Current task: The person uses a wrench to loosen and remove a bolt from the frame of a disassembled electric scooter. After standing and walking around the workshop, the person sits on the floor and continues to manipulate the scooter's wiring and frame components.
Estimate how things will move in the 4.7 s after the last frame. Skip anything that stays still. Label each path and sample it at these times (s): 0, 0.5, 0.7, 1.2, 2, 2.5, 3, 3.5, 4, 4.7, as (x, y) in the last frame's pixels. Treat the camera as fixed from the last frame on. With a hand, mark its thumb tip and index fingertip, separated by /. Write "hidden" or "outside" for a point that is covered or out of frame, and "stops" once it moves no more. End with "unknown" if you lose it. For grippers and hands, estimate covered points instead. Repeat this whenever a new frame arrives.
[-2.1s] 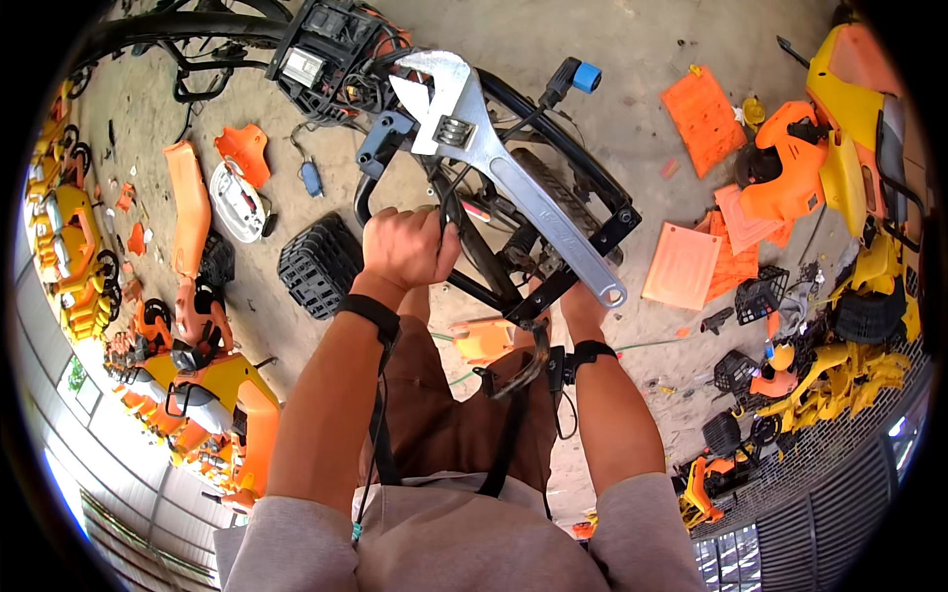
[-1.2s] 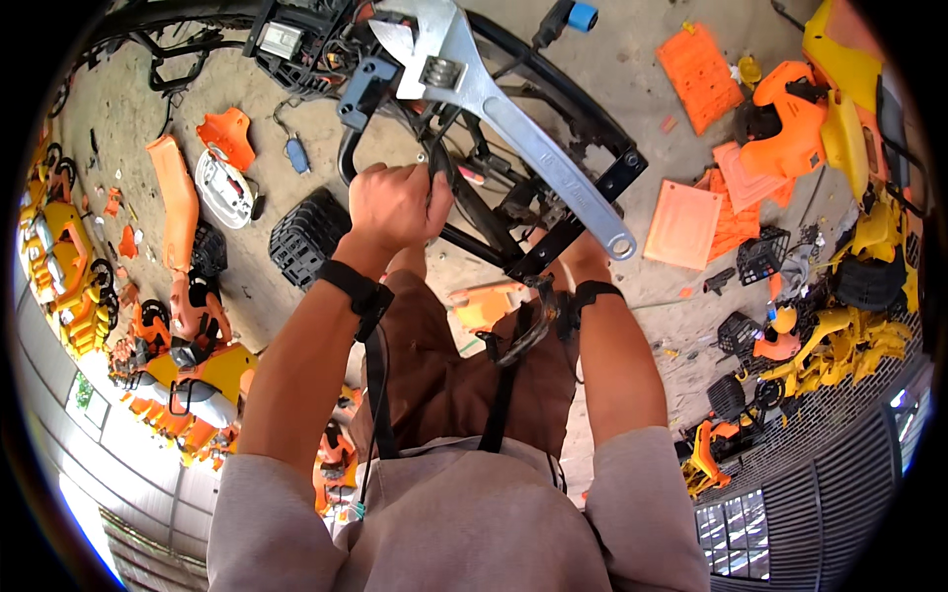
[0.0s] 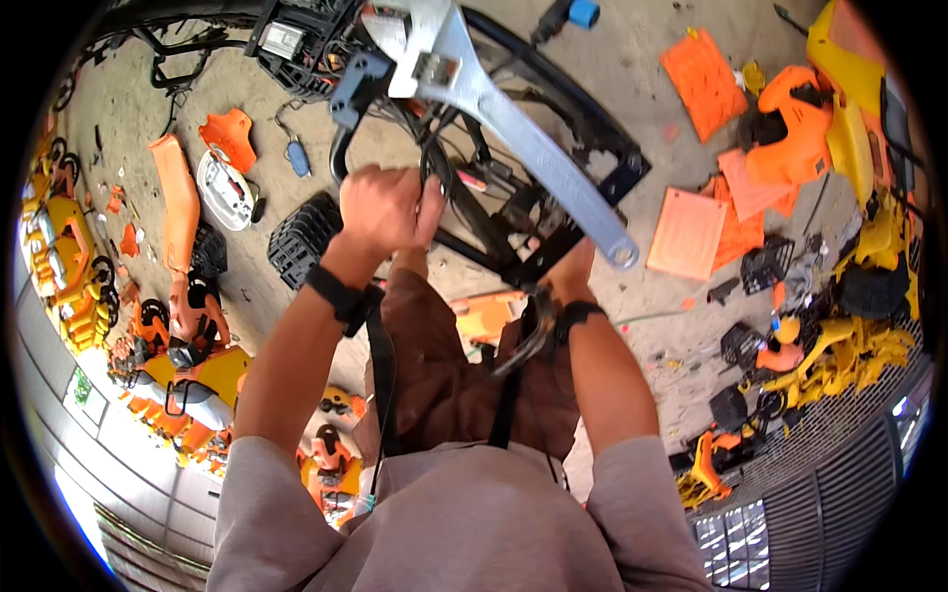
small dark-handled wrench: hidden hidden hidden hidden hidden hidden (562, 289) (575, 275) (575, 281) (581, 280)
right hand: (551, 227)/(558, 210) (551, 232)/(564, 212) (550, 230)/(562, 210) (556, 229)/(562, 212) (554, 217)/(560, 193) (553, 225)/(558, 201) (555, 288)/(550, 283) (570, 280)/(571, 261) (575, 278)/(576, 265) (575, 279)/(578, 267)

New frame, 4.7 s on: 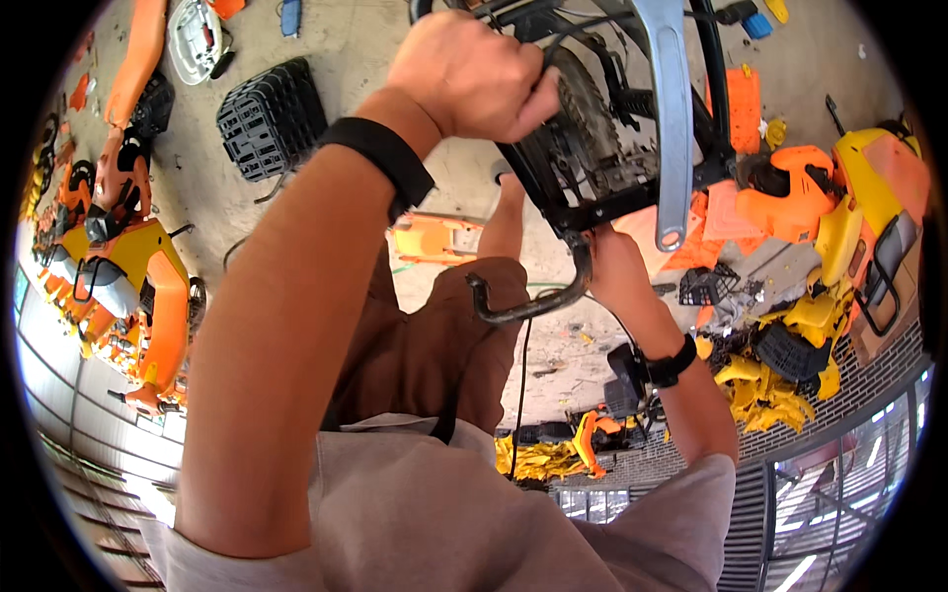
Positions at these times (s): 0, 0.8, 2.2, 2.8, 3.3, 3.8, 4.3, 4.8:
left hand: (554, 70)/(505, 76) (543, 77)/(497, 84) (569, 97)/(527, 102) (557, 82)/(509, 89) (535, 75)/(494, 85) (517, 74)/(483, 84) (528, 70)/(489, 79) (527, 66)/(488, 75)
right hand: (586, 237)/(590, 225) (568, 205)/(575, 205) (611, 178)/(600, 209) (581, 225)/(586, 225) (565, 231)/(574, 230) (553, 228)/(563, 223) (558, 196)/(563, 203) (548, 177)/(554, 180)

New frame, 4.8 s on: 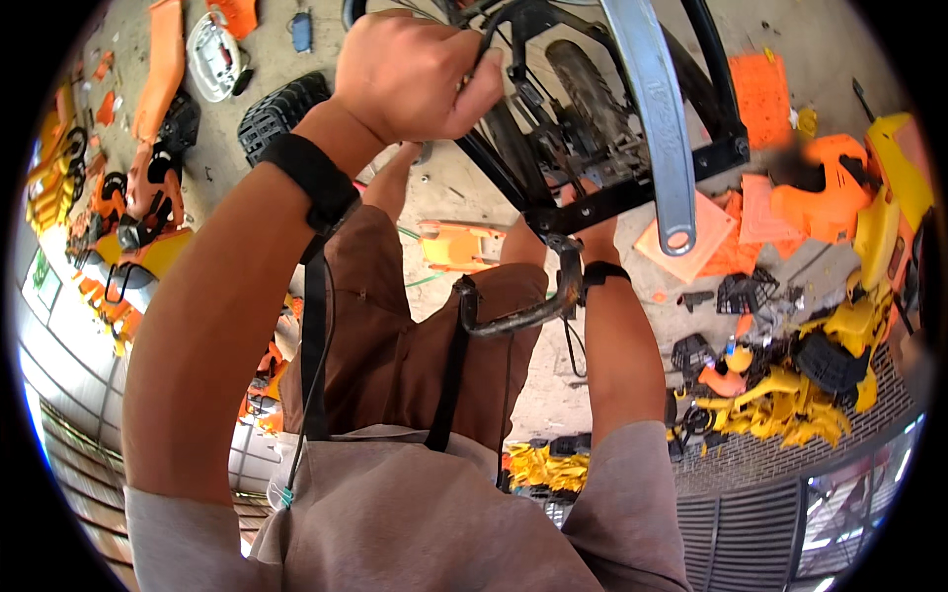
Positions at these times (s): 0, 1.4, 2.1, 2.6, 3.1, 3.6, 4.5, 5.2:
left hand: (492, 57)/(451, 72) (498, 56)/(456, 71) (513, 58)/(460, 73) (519, 56)/(461, 74) (534, 62)/(477, 74) (513, 64)/(467, 79) (488, 72)/(458, 79) (490, 71)/(459, 81)
right hand: (563, 183)/(570, 187) (582, 231)/(581, 223) (587, 257)/(584, 237) (603, 240)/(604, 234) (597, 223)/(610, 222) (581, 210)/(589, 204) (567, 216)/(577, 217) (598, 254)/(606, 248)

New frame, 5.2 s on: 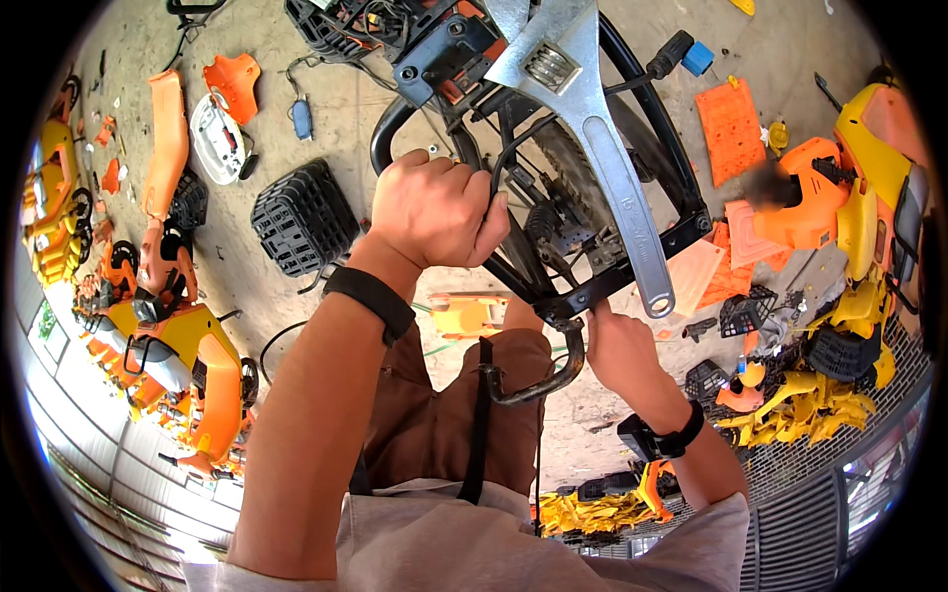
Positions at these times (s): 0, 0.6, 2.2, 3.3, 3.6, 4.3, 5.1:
small dark-handled wrench: (590, 312) hidden (573, 310) (579, 302) (571, 308) (562, 280) hidden
right hand: (593, 320)/(599, 314) (570, 321)/(578, 321) (576, 320)/(585, 315) (588, 323)/(590, 302) (569, 319)/(577, 301) (564, 296)/(576, 276) (567, 288)/(575, 289)

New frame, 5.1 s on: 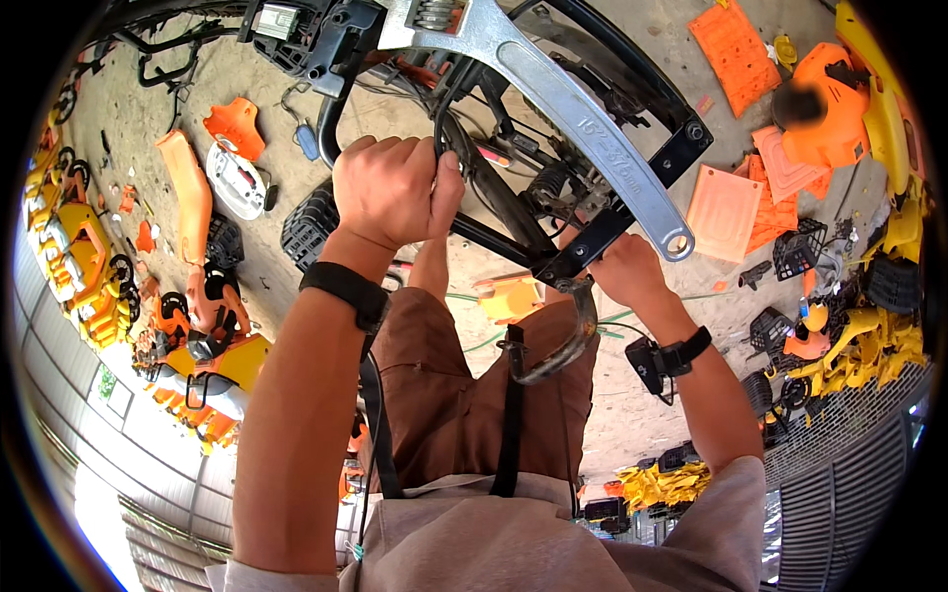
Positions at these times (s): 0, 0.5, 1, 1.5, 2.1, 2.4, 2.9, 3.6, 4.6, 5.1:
left hand: (444, 154)/(422, 178) (452, 158)/(422, 182) (450, 156)/(420, 180) (443, 151)/(420, 178) (441, 152)/(420, 179) (442, 152)/(421, 179) (443, 150)/(417, 178) (452, 151)/(427, 173) (453, 147)/(428, 171) (462, 145)/(429, 169)
right hand: (588, 248)/(598, 247) (588, 253)/(599, 250) (585, 241)/(593, 231) (579, 249)/(589, 243) (582, 237)/(592, 232) (582, 236)/(592, 231) (573, 231)/(584, 225) (573, 212)/(574, 189) (586, 293)/(591, 296) (592, 236)/(596, 231)

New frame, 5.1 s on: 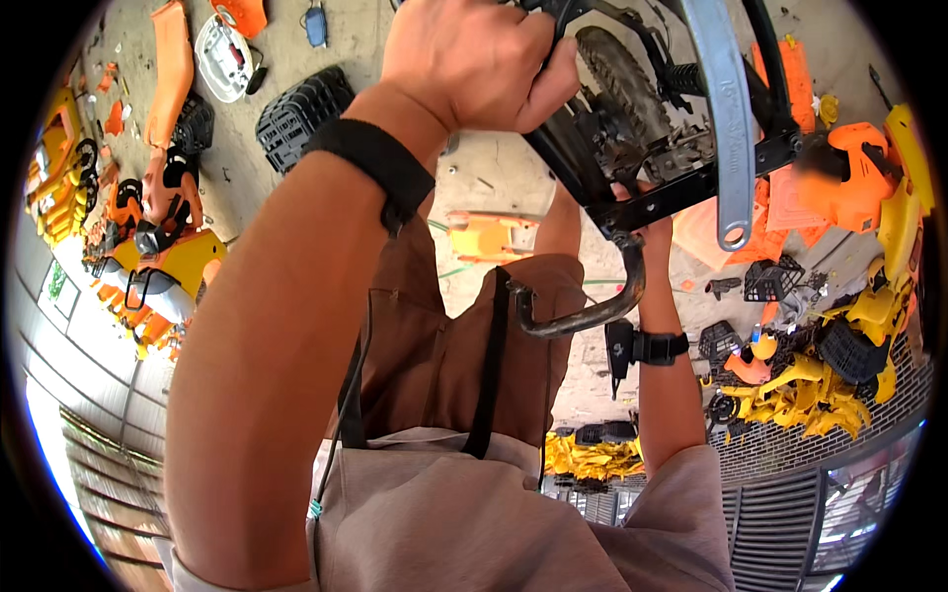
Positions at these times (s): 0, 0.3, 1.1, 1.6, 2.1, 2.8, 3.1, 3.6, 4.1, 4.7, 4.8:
small dark-handled wrench: hidden hidden hidden (651, 256) (646, 249) (640, 242) (643, 243) (626, 241) (600, 185) (621, 251) (620, 250)
left hand: (567, 46)/(516, 58) (568, 44)/(518, 63) (569, 43)/(518, 61) (569, 50)/(519, 63) (571, 47)/(522, 58) (566, 51)/(518, 60) (550, 49)/(509, 61) stops
right hand: (617, 198)/(619, 194) (613, 183)/(614, 177) (611, 254)/(623, 194) (626, 254)/(634, 218) (630, 255)/(636, 224) (628, 236)/(630, 215) (640, 238)/(643, 217) (623, 238)/(625, 200) (609, 211)/(616, 189) (614, 245)/(616, 234) (614, 247)/(619, 231)

